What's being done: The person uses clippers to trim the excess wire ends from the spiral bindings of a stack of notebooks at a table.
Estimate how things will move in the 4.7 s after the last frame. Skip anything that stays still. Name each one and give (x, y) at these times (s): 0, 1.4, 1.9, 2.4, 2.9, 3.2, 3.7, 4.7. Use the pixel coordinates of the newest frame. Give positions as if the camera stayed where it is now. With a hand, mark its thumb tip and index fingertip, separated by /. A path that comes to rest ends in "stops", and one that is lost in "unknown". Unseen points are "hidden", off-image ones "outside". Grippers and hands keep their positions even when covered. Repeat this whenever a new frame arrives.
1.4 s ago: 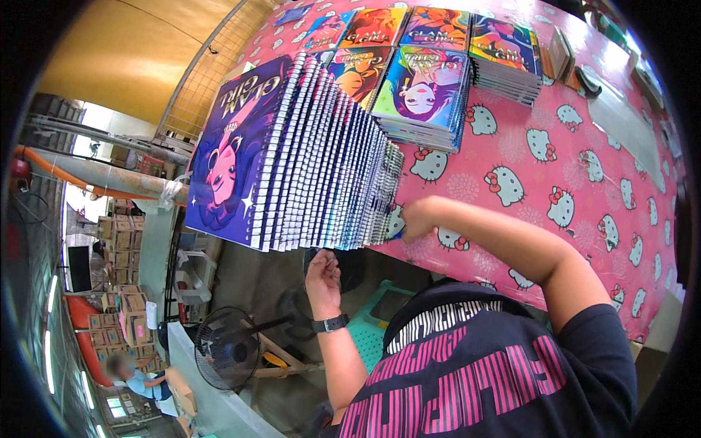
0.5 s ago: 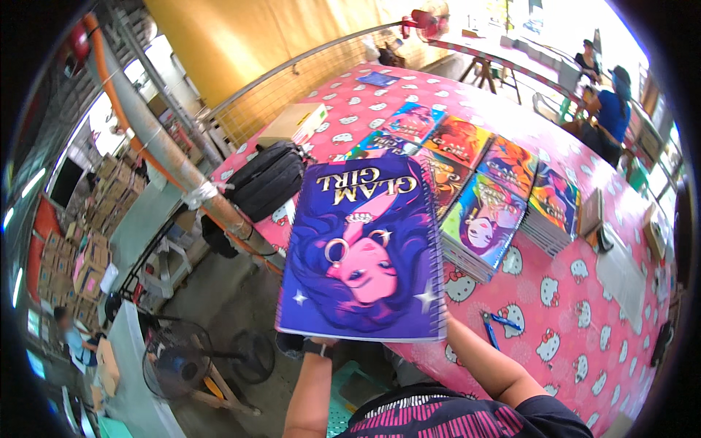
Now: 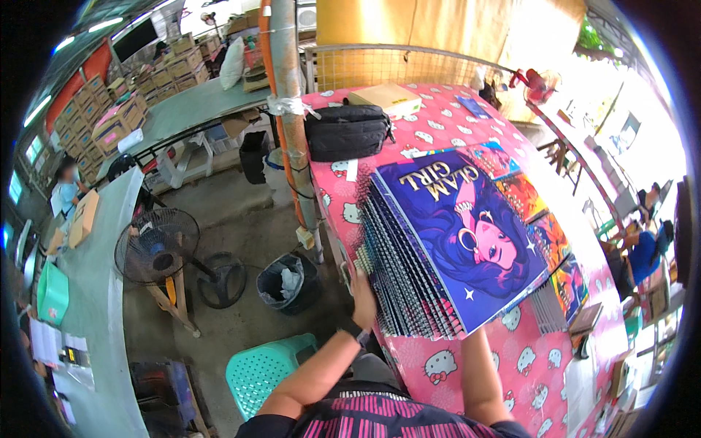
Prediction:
tall stack of spiral notebooks with purple Glam Girl cover: (447, 245) (439, 227) stops
blue-handled clippers: hidden (485, 364) (483, 358) (465, 319) (479, 339) (452, 344) (469, 322) (454, 320)
left hand: (358, 266)/(372, 263) (333, 284)/(335, 272) (378, 306)/(356, 259) (431, 298)/(431, 280) (445, 343)/(446, 321) (453, 359)/(447, 335) (434, 315)/(428, 285) (420, 301)/(418, 283)
right hand: (472, 275)/(465, 269) (454, 360)/(479, 335) (477, 370)/(476, 352) (454, 322)/(479, 293) (466, 352)/(464, 334) (427, 364)/(470, 312) (453, 325)/(472, 301) (443, 325)/(461, 298)

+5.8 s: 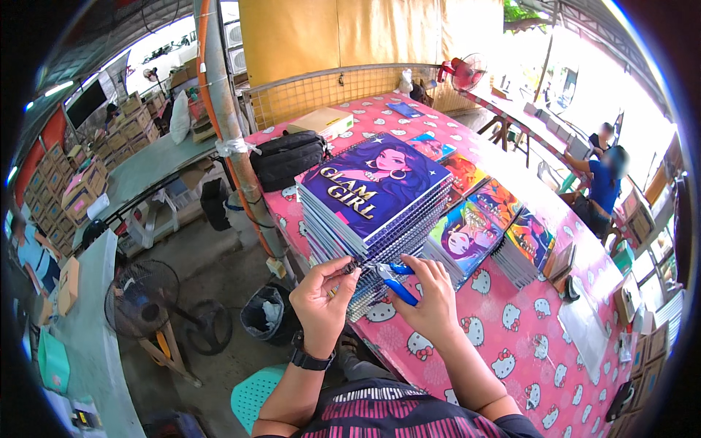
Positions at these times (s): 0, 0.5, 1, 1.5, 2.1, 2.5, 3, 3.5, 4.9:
blue-handled clippers: (394, 278) (393, 283) (389, 282) (387, 289) (391, 293) (389, 296) (382, 297) (379, 299) (378, 305)
bunch of black spiral wire offcuts: (349, 267) (348, 273) (356, 275) (353, 279) (348, 281) (337, 280) (341, 295) (341, 293) (337, 286)
left hand: (354, 274)/(346, 261) (351, 280)/(343, 266) (356, 283)/(349, 274) (353, 286)/(346, 277) (352, 288)/(345, 279) (338, 285)/(328, 275) (360, 291)/(345, 282) (346, 288)/(341, 286) (322, 271)/(335, 285)
right hand: (396, 293)/(405, 262) (397, 296)/(406, 268) (394, 301)/(403, 272) (392, 311)/(398, 282) (395, 306)/(402, 282) (392, 310)/(398, 289) (391, 308)/(397, 285) (386, 310)/(393, 283) (383, 318)/(390, 297)

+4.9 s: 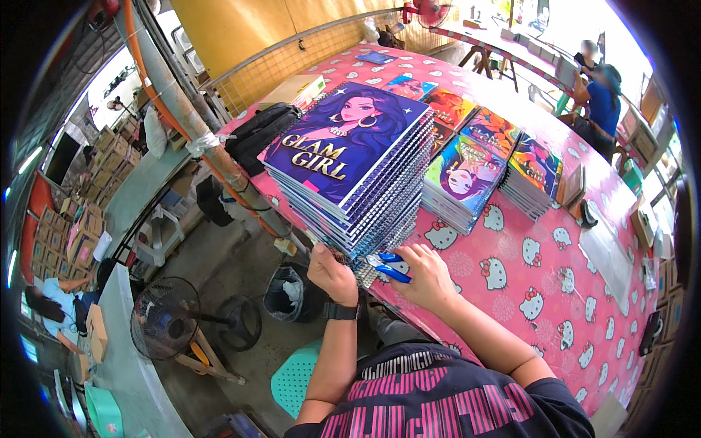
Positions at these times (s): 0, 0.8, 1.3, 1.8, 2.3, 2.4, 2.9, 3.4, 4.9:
blue-handled clippers: (387, 266) (386, 269) (408, 264) (428, 272) (395, 267) (392, 269) (388, 273) (390, 274) (385, 278)
bunch of black spiral wire offcuts: (337, 256) (333, 253) (270, 264) hidden hidden hidden hidden hidden hidden
left hand: (316, 245)/(336, 255) (310, 241)/(334, 249) (240, 259)/(269, 261) (236, 281)/(238, 284) (359, 276)/(346, 260) (359, 274)/(348, 262) (355, 274)/(346, 266) (352, 274)/(344, 269) (350, 279)/(344, 275)
right hand: (395, 279)/(397, 255) (394, 280)/(398, 260) (410, 276)/(411, 258) (427, 287)/(429, 267) (402, 281)/(401, 251) (400, 282)/(398, 250) (396, 286)/(397, 264) (397, 289)/(398, 266) (385, 288)/(398, 273)

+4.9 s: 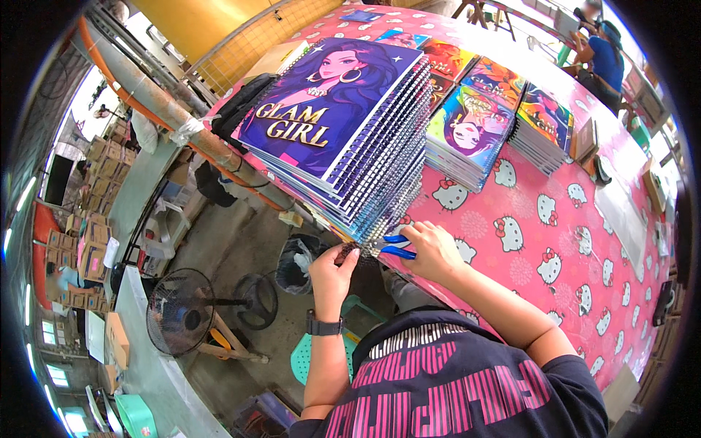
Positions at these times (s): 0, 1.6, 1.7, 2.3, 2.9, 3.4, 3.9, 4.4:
blue-handled clippers: (393, 246) (378, 253) (380, 252) (524, 229) (416, 255) (402, 244) (409, 244) (446, 237)
bunch of black spiral wire offcuts: (344, 254) (346, 253) (347, 251) (344, 253) (354, 252) (357, 252) (357, 251) (247, 266)
left hand: (356, 251)/(350, 246) (352, 249)/(347, 245) (351, 248)/(347, 244) (348, 250)/(346, 246) (370, 249)/(362, 244) (366, 246)/(365, 241) (367, 245)/(368, 239) (249, 256)/(245, 255)
right hand: (395, 257)/(407, 240) (391, 264)/(398, 251) (391, 264)/(398, 252) (517, 236)/(525, 228) (416, 268)/(418, 248) (411, 255)/(407, 231) (414, 255)/(413, 237) (445, 249)/(446, 232)

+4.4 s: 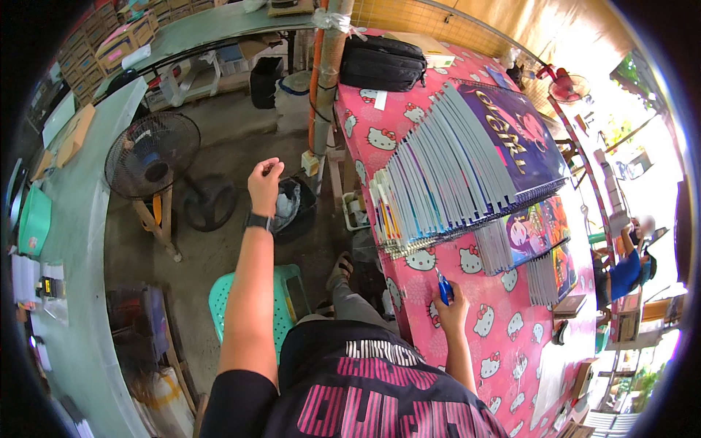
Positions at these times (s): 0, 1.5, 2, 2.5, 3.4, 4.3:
blue-handled clippers: (444, 287) (429, 276) (430, 274) (429, 275) (423, 268) (414, 267)
left hand: (281, 163)/(273, 159) (404, 260)/(403, 245) (405, 256)/(403, 246) (404, 258)/(403, 248) (393, 249)/(394, 239) (387, 246)/(385, 239)
right hand: (436, 295)/(446, 283) (420, 286)/(433, 270) (423, 282)/(431, 275) (422, 285)/(431, 272) (415, 277)/(427, 262) (409, 277)/(420, 259)

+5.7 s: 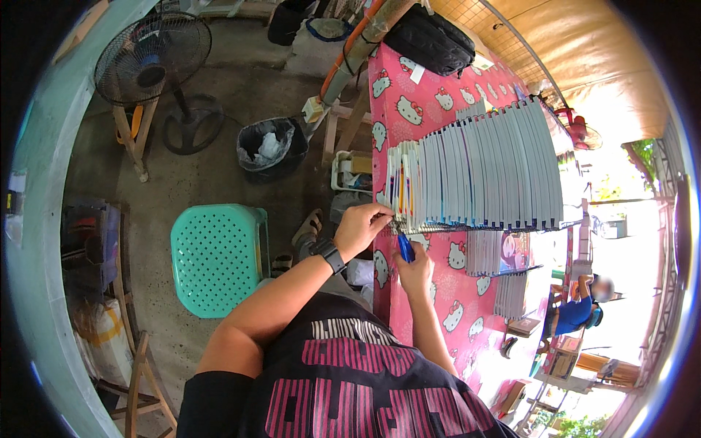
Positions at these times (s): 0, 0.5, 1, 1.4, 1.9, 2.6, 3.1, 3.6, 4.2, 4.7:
blue-handled clippers: (405, 245) (404, 245) (402, 245) (403, 245) (400, 248) (406, 254) (411, 266) (425, 276) (439, 282) (444, 284)
left hand: (389, 218)/(389, 213) (390, 220)/(390, 211) (386, 218)/(387, 210) (386, 217)/(385, 209) (387, 228)/(384, 216) (387, 234)/(386, 227) (274, 110)/(261, 100) (196, 242)/(178, 240) stops
right hand: (395, 253)/(405, 248) (395, 251)/(404, 249) (394, 254)/(408, 241) (397, 255)/(405, 249) (397, 258)/(407, 246) (402, 264)/(411, 255) (397, 269)/(418, 255) (406, 276)/(427, 263) (422, 286)/(439, 274) (426, 291)/(443, 279)

